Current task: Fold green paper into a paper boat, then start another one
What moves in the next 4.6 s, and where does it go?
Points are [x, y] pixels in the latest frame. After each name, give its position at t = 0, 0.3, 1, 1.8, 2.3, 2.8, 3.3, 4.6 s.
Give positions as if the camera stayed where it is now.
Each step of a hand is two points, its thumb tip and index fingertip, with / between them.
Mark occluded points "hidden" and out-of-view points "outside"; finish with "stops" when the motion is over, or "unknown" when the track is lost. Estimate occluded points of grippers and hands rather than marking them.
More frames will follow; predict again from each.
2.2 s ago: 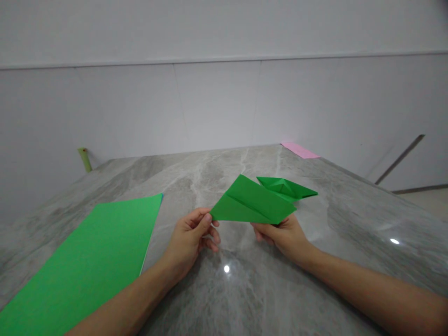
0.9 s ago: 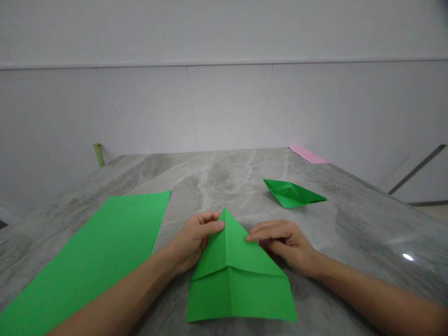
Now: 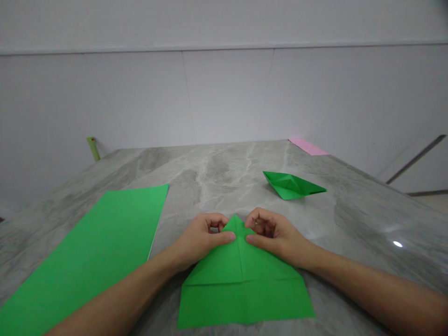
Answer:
partly folded green paper: [243, 279] [242, 267] [240, 270] [243, 264] [244, 263] [241, 265] [238, 260] [242, 261]
left hand: [239, 239]/[238, 236] [241, 250]/[242, 249] [239, 251]/[236, 256] [234, 253]/[243, 225] [233, 257]/[244, 229] [234, 256]/[251, 239] [233, 250]/[240, 234] [241, 253]/[240, 244]
right hand: [245, 239]/[250, 231] [245, 235]/[241, 222] [243, 246]/[247, 247] [246, 242]/[235, 228] [244, 255]/[240, 255] [246, 260]/[250, 271] [248, 254]/[254, 263] [259, 250]/[284, 264]

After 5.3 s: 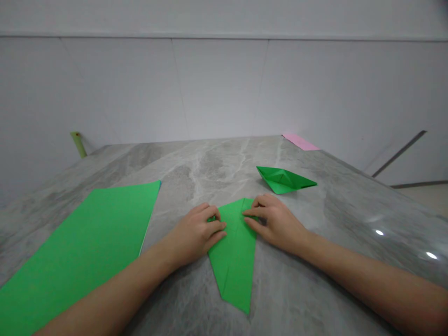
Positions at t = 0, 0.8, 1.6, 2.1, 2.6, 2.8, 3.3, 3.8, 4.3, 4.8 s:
partly folded green paper: [234, 245] [239, 257] [230, 255] [228, 255] [226, 232] [222, 238] [229, 276] [231, 261] [233, 243] [227, 251]
left hand: [225, 233]/[225, 232] [229, 251]/[229, 249] [227, 244]/[221, 223] [225, 245]/[226, 211] [222, 212]/[221, 213] [222, 216]/[221, 217] [231, 243]/[225, 252] [227, 244]/[210, 256] [217, 234]/[205, 246] [222, 223]/[224, 219]
right hand: [246, 219]/[243, 217] [244, 220]/[253, 211] [240, 227]/[257, 214] [248, 220]/[249, 211] [252, 207]/[250, 205] [247, 221]/[249, 227] [238, 255]/[254, 259] [238, 249]/[244, 253] [242, 232]/[246, 239] [238, 241]/[236, 236]

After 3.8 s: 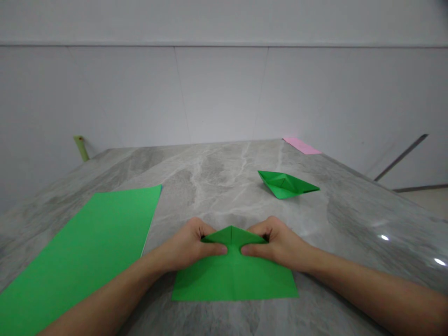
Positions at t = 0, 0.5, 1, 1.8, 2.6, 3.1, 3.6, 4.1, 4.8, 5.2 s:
partly folded green paper: [233, 269] [235, 250] [229, 258] [241, 286] [221, 224] [225, 202] [225, 205] [214, 195] [237, 195] [222, 196]
left hand: [229, 251]/[212, 263] [218, 241]/[206, 253] [224, 230]/[226, 225] [238, 263]/[214, 271] [222, 221]/[222, 214] [235, 233]/[233, 236] [231, 229]/[227, 214] [227, 218]/[222, 210] [157, 192]/[192, 202] [224, 219]/[222, 212]
right hand: [240, 257]/[246, 260] [244, 238]/[249, 245] [240, 248]/[238, 243] [242, 227]/[247, 233] [246, 218]/[255, 226] [230, 247]/[231, 260] [248, 208]/[256, 228] [250, 215]/[245, 223] [236, 238]/[239, 252] [239, 239]/[235, 244]

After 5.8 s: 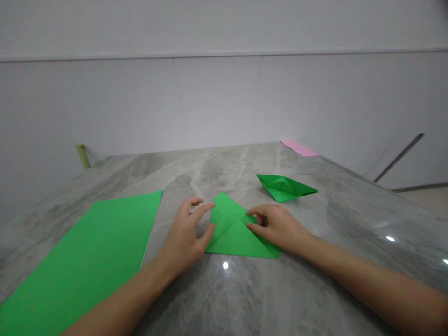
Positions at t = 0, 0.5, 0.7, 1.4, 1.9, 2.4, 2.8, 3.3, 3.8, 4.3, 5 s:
partly folded green paper: [234, 230] [240, 238] [241, 241] [237, 251] [238, 253] [239, 253] [239, 253] [237, 262] [226, 231] [229, 253] [229, 254]
left hand: [211, 226]/[214, 206] [222, 253]/[231, 247] [223, 255]/[231, 251] [223, 258]/[235, 253] [223, 259]/[237, 246] [223, 259]/[238, 246] [224, 259]/[237, 246] [219, 265]/[234, 252] [218, 237]/[220, 224] [221, 247]/[225, 214] [218, 236]/[217, 237]
right hand: [249, 225]/[246, 217] [254, 220]/[246, 213] [252, 220]/[245, 215] [246, 233]/[236, 212] [246, 227]/[239, 202] [243, 232]/[235, 207] [246, 221]/[236, 204] [245, 233]/[238, 201] [245, 236]/[237, 206] [252, 235]/[235, 221] [243, 234]/[240, 236]

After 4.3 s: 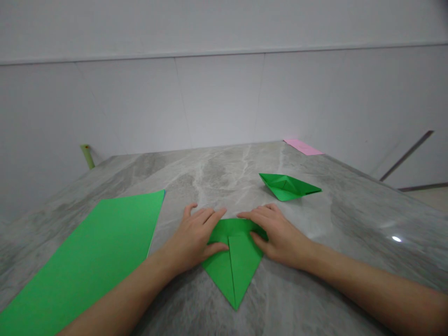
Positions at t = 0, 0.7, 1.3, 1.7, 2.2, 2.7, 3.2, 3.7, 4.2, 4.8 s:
partly folded green paper: [232, 252] [232, 252] [234, 249] [233, 250] [233, 249] [233, 248] [238, 254] [238, 254] [242, 241] [242, 243]
left hand: [224, 246]/[227, 212] [221, 234]/[220, 235] [219, 230]/[217, 236] [219, 231]/[217, 235] [219, 229]/[216, 235] [220, 230]/[219, 235] [229, 243]/[232, 238] [229, 244]/[226, 234] [218, 240]/[211, 234] [216, 237]/[225, 215]
right hand: [255, 234]/[237, 220] [246, 233]/[243, 234] [249, 227]/[246, 233] [249, 227]/[245, 232] [248, 228]/[247, 233] [249, 227]/[245, 234] [245, 234]/[240, 242] [240, 240]/[241, 246] [250, 227]/[242, 231] [248, 226]/[234, 218]

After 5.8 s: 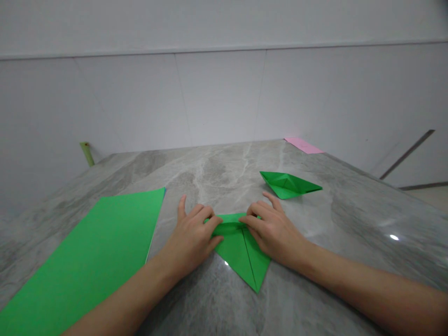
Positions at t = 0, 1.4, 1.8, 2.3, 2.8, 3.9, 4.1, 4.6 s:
partly folded green paper: [243, 244] [244, 242] [243, 239] [245, 238] [238, 235] [243, 247] stops
left hand: [217, 233]/[221, 225] [219, 232]/[226, 216] [213, 227]/[218, 215] [237, 267]/[249, 250] [237, 262]/[239, 243] [215, 247]/[240, 243] [216, 248]/[243, 244] [212, 246]/[234, 246]
right hand: [251, 221]/[241, 225] [247, 224]/[238, 207] [251, 221]/[246, 200] [252, 221]/[251, 205] [245, 228]/[242, 214] [249, 220]/[254, 240] [249, 235]/[238, 236] [243, 244]/[231, 217]

